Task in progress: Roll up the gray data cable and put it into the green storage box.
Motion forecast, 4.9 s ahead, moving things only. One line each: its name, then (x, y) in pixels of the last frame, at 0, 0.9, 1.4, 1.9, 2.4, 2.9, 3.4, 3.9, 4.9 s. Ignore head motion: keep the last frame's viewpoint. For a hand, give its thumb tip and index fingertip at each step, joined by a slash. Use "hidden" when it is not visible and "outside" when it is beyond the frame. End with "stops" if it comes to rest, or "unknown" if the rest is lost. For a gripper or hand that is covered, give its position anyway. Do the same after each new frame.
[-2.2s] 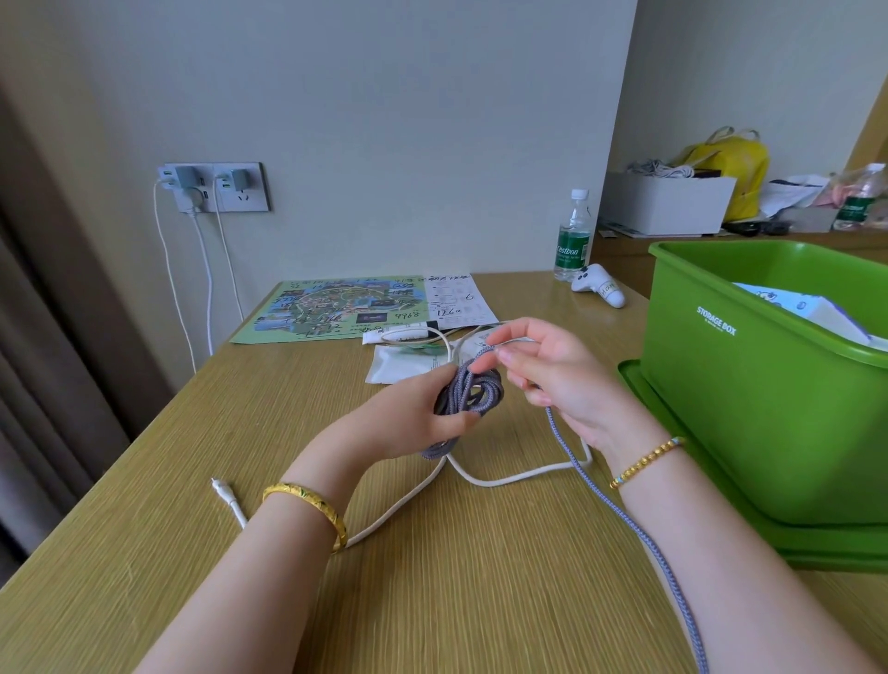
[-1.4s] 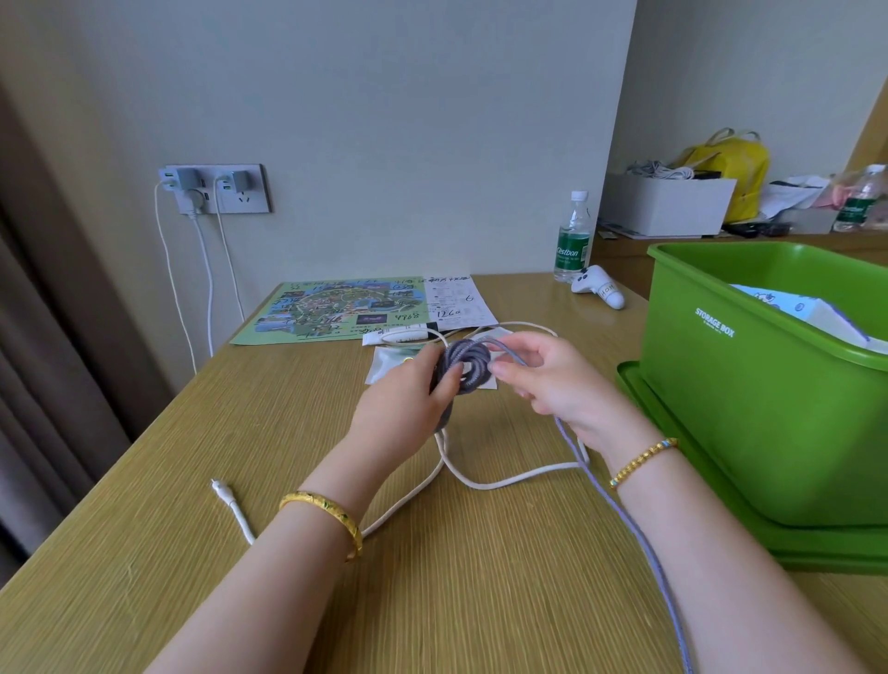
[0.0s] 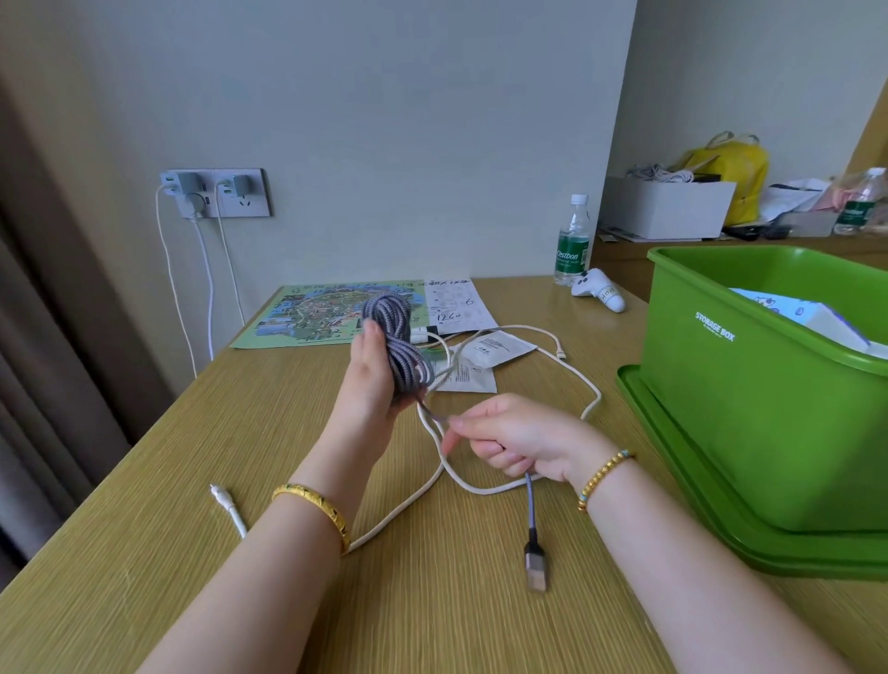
gray braided data cable: (397, 345) (478, 414) (448, 363) (481, 373) (413, 364) (439, 368) (469, 366) (470, 388) (459, 375)
left hand: (367, 315)/(396, 323) (495, 437)/(493, 414) (442, 350)/(455, 349) (470, 356)/(492, 357) (398, 347)/(404, 359) (420, 353)/(435, 369) (469, 374)/(473, 352) (475, 363)/(477, 363) (449, 355)/(461, 351)
right hand: (445, 419)/(441, 452) (494, 341)/(488, 345) (468, 370)/(465, 390) (496, 377)/(498, 402) (463, 362)/(461, 370) (461, 370)/(456, 386) (474, 377)/(487, 405) (469, 385)/(485, 409) (464, 363)/(487, 393)

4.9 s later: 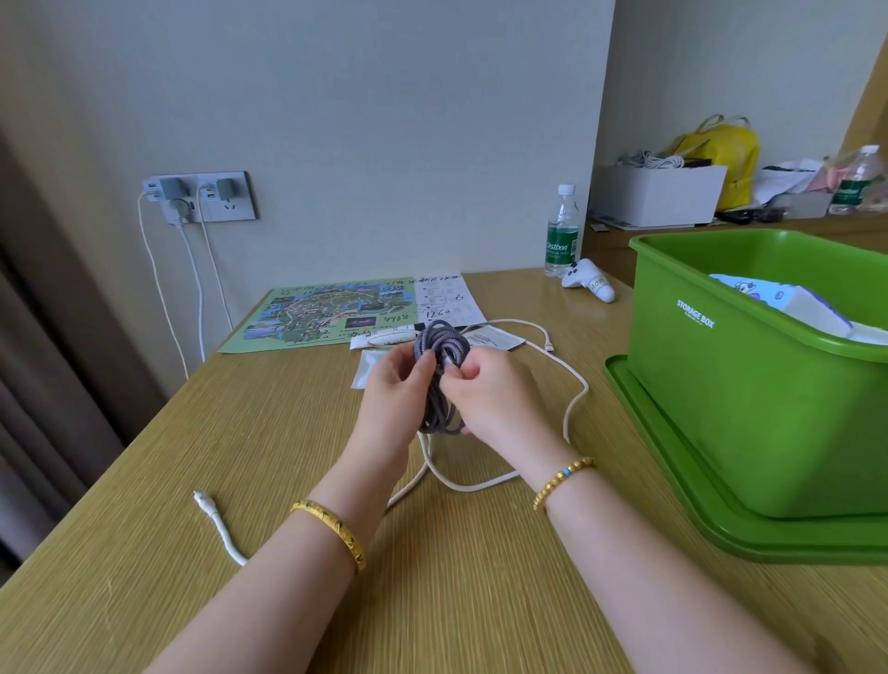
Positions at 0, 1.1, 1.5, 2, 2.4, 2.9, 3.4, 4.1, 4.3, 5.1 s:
gray braided data cable: (440, 372) (461, 381) (440, 363) (465, 372) (449, 369) (447, 390) (469, 392) (469, 360) (519, 315) (854, 335)
left hand: (430, 353)/(442, 349) (484, 396)/(458, 368) (434, 345)/(461, 360) (478, 375)/(462, 372) (452, 366)/(449, 363) (450, 366)/(467, 385) (470, 363)/(484, 392) (464, 354)/(475, 344) (502, 308)/(522, 300) (780, 295)/(764, 291)
right hand: (444, 361)/(467, 390) (464, 368)/(465, 364) (476, 357)/(451, 330) (481, 345)/(484, 345) (461, 351)/(466, 356) (450, 361)/(453, 352) (484, 326)/(483, 345) (480, 356)/(474, 322) (506, 329)/(555, 263) outside

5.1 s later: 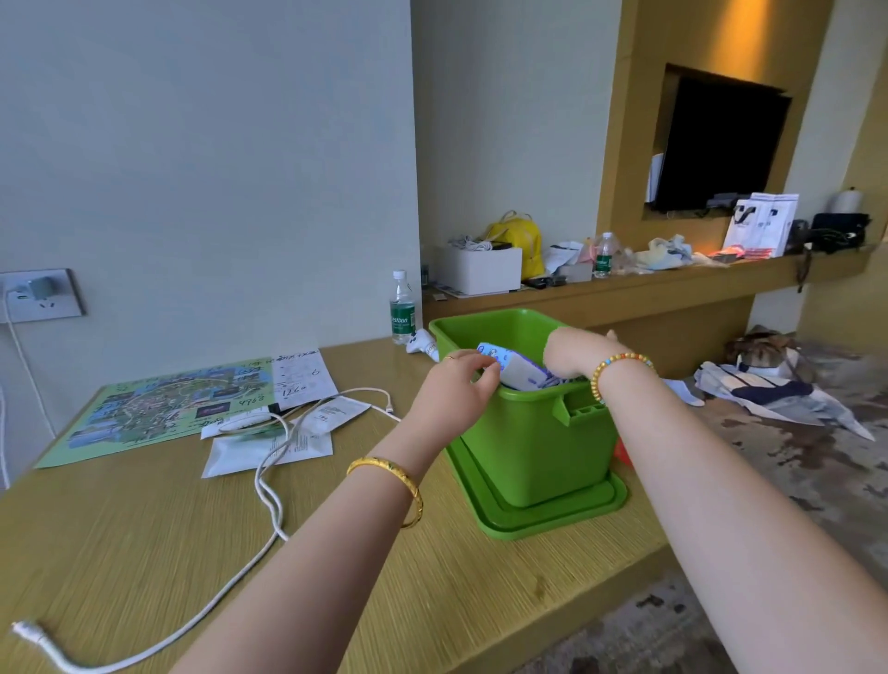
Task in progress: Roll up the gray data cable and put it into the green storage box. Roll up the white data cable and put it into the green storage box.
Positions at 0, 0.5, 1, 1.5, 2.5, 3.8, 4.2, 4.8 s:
white data cable: (266, 486) (266, 486) (278, 502) (303, 478) (299, 482) (316, 471) (273, 486) (267, 496)
left hand: (494, 365)/(493, 360) (316, 456)/(317, 425) (273, 471)/(271, 461) (284, 482)/(310, 480) (270, 427)/(281, 439) (326, 454)/(294, 455) (256, 447)/(282, 444) (180, 495)/(183, 523)
right hand: (566, 358)/(568, 382) (378, 411)/(347, 395) (370, 443)/(387, 407) (397, 437)/(402, 414) (367, 393)/(361, 402) (388, 411)/(381, 405) (358, 429)/(347, 430) (253, 492)/(291, 481)

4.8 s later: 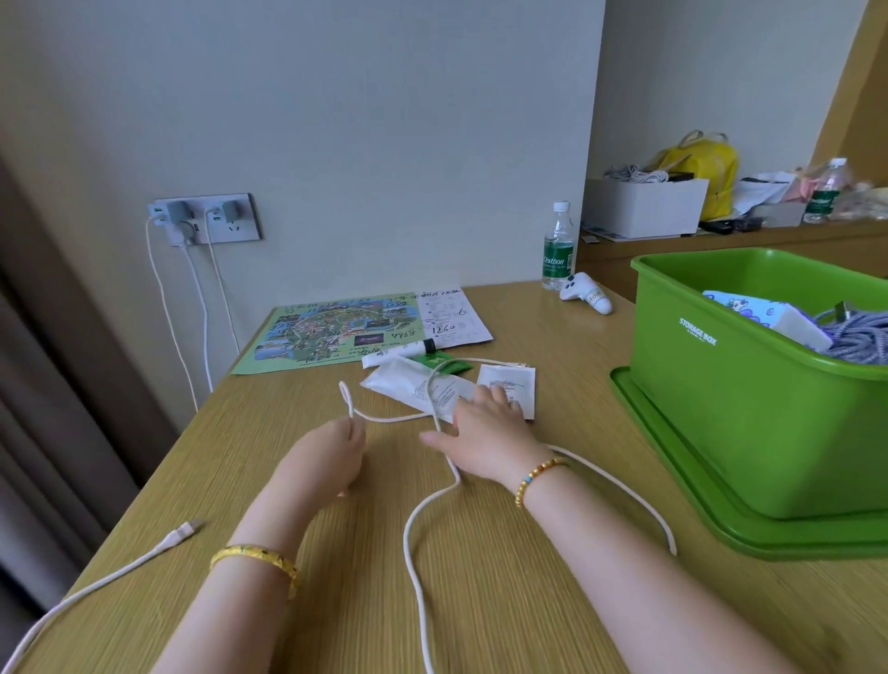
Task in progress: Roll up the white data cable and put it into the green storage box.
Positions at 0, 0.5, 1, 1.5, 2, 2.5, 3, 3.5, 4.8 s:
white data cable: (441, 438) (487, 454) (496, 433) (517, 482) (450, 345) (414, 405) (441, 413) (466, 410) (391, 393)
left hand: (356, 421)/(357, 448) (387, 402)/(368, 347) (447, 419)/(447, 418) (403, 364)/(427, 383) (404, 350)/(430, 380) (367, 344)/(399, 340) (375, 365)/(389, 374) (473, 405)/(476, 440) (364, 353)/(400, 347)
right hand: (423, 430)/(456, 424) (492, 357)/(480, 360) (491, 329)/(489, 325) (451, 375)/(456, 317) (476, 349)/(469, 361) (439, 427)/(430, 452) (485, 368)/(487, 388) (488, 363)/(469, 359) (448, 449)/(454, 481)

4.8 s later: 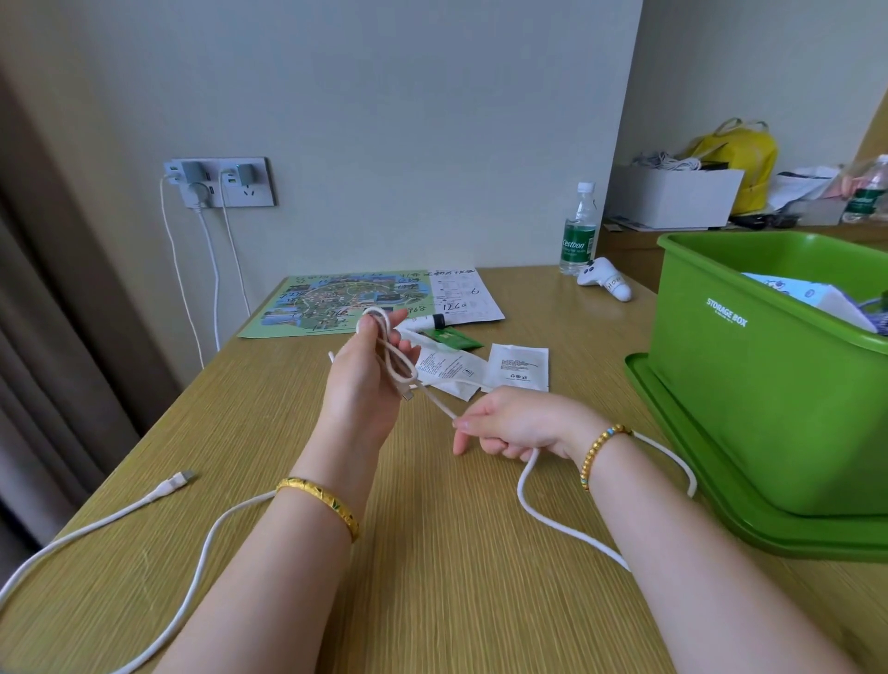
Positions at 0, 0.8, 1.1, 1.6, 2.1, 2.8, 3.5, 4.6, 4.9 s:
white data cable: (395, 359) (445, 381) (466, 389) (470, 380) (451, 363) (405, 356) (393, 357) (471, 383) (476, 384)
left hand: (371, 316)/(408, 312) (462, 345)/(447, 372) (491, 409)/(479, 411) (477, 373)/(478, 402) (456, 337)/(459, 375) (394, 316)/(429, 331) (394, 325)/(406, 346) (477, 373)/(485, 404) (488, 372)/(489, 401)
right hand: (451, 420)/(455, 452) (496, 357)/(487, 344) (493, 352)/(478, 347) (474, 375)/(466, 374) (494, 371)/(483, 374) (447, 425)/(452, 466) (513, 341)/(501, 332) (486, 353)/(490, 334) (483, 363)/(491, 341)

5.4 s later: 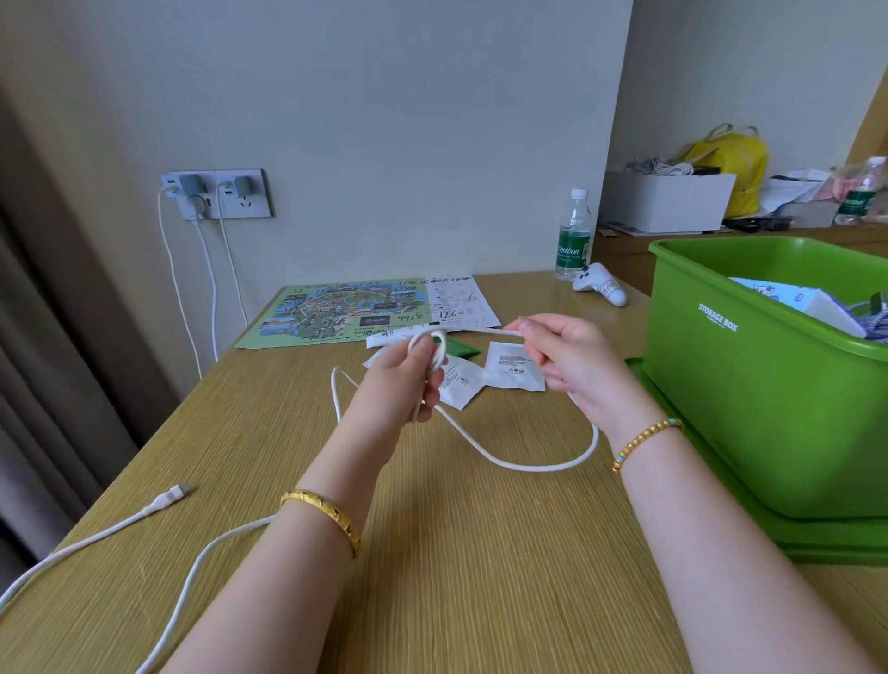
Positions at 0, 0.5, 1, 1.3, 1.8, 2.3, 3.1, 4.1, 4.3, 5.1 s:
white data cable: (433, 356) (426, 358) (398, 347) (392, 343) (446, 384) (472, 386) (451, 367) (404, 354) (372, 338) (465, 393)
left hand: (430, 338)/(445, 361) (416, 333)/(436, 343) (390, 321)/(405, 335) (394, 337)/(401, 340) (482, 379)/(456, 392) (472, 391)/(490, 399) (451, 356)/(455, 384) (394, 331)/(415, 344) (366, 326)/(383, 341) (476, 408)/(454, 416)
right hand: (520, 323)/(502, 327) (498, 348)/(496, 370) (449, 433)/(448, 458) (466, 427)/(455, 444) (507, 345)/(496, 342) (494, 349)/(484, 347) (501, 342)/(503, 351) (443, 420)/(445, 452) (460, 396)/(473, 417) (497, 328)/(469, 325)

